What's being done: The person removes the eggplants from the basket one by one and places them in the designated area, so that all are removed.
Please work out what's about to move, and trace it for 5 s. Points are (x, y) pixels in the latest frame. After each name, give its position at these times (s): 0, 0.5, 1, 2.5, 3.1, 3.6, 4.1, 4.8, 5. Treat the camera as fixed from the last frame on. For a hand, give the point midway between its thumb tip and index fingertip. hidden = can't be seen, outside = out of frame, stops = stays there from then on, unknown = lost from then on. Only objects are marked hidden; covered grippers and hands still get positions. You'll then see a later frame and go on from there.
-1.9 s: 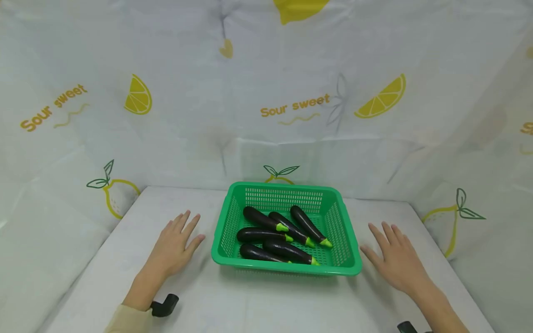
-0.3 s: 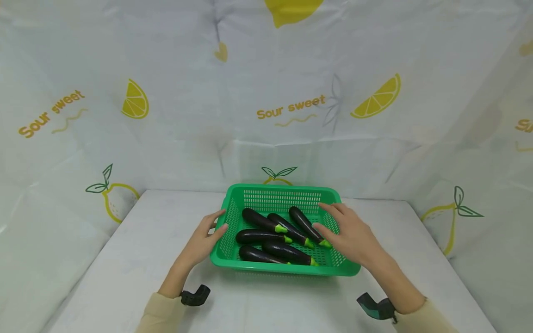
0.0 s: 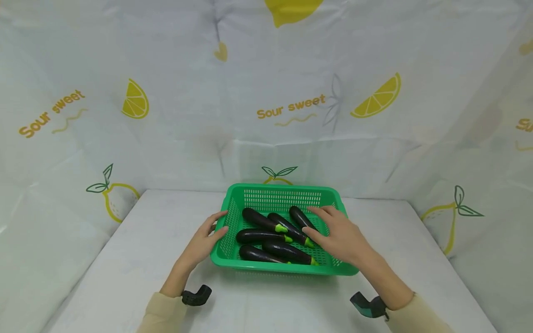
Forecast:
dark purple eggplant: (288, 253) (288, 253) (288, 253) (285, 249) (287, 246) (290, 238) (294, 233) (301, 229) (306, 227)
right hand: (313, 220) (298, 229) (288, 237) (283, 248) (287, 247) (289, 239) (293, 235) (302, 231) (307, 228)

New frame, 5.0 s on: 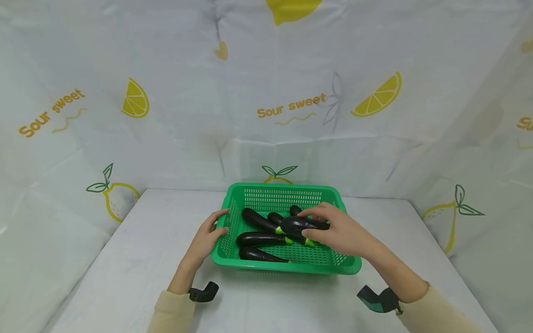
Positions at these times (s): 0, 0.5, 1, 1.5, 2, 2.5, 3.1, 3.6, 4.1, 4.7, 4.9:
dark purple eggplant: (306, 227) (318, 220) (334, 212) (350, 207) (364, 202) (372, 203) (376, 209) (374, 216) (372, 223) (372, 228) (372, 229)
right hand: (307, 227) (320, 220) (336, 211) (353, 206) (369, 201) (377, 201) (380, 207) (378, 214) (377, 222) (375, 228) (375, 226)

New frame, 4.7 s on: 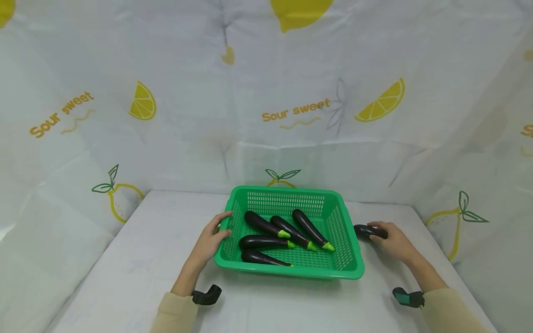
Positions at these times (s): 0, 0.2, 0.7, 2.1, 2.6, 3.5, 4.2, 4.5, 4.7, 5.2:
right hand: (378, 232) (378, 231) (380, 222) (372, 201) (360, 200) (335, 188) (316, 187) (310, 191) (308, 193) (303, 200)

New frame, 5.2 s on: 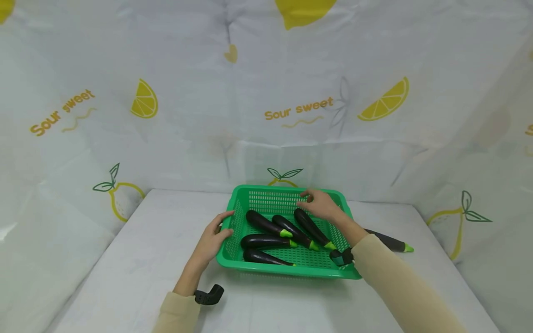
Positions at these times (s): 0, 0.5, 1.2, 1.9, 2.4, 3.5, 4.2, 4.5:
dark purple eggplant: (312, 228) (312, 228) (313, 228) (310, 219) (310, 212) (313, 209) (323, 218) (335, 219)
right hand: (305, 200) (304, 208) (306, 217) (302, 209) (303, 205) (309, 206) (322, 216) (333, 218)

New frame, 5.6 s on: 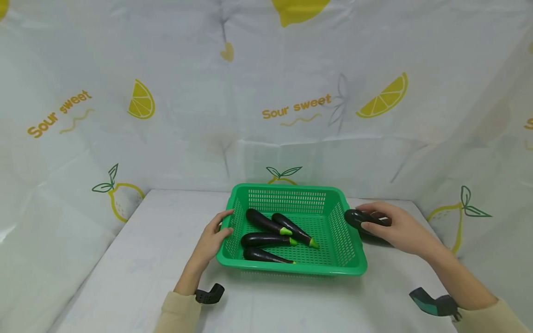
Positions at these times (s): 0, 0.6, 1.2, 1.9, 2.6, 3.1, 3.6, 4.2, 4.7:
dark purple eggplant: (367, 221) (379, 228) (382, 238) (381, 245) (381, 249) (387, 276) stops
right hand: (367, 217) (378, 224) (378, 235) (375, 244) (374, 247) (377, 237) (380, 229) (368, 214) (350, 202)

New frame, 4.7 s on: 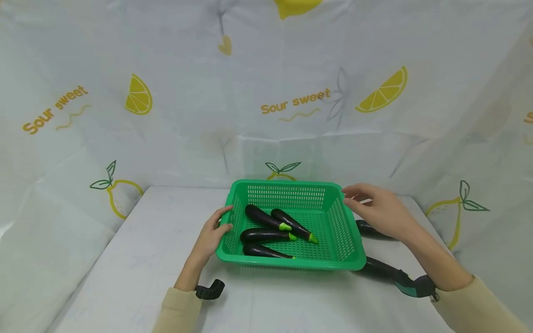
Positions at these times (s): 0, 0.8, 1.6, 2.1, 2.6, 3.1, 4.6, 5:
dark purple eggplant: (294, 225) (294, 225) (294, 225) (294, 225) (294, 226) (293, 224) (302, 197) (311, 201)
right hand: (350, 198) (315, 187) (293, 196) (288, 206) (288, 215) (288, 217) (304, 195) (313, 199)

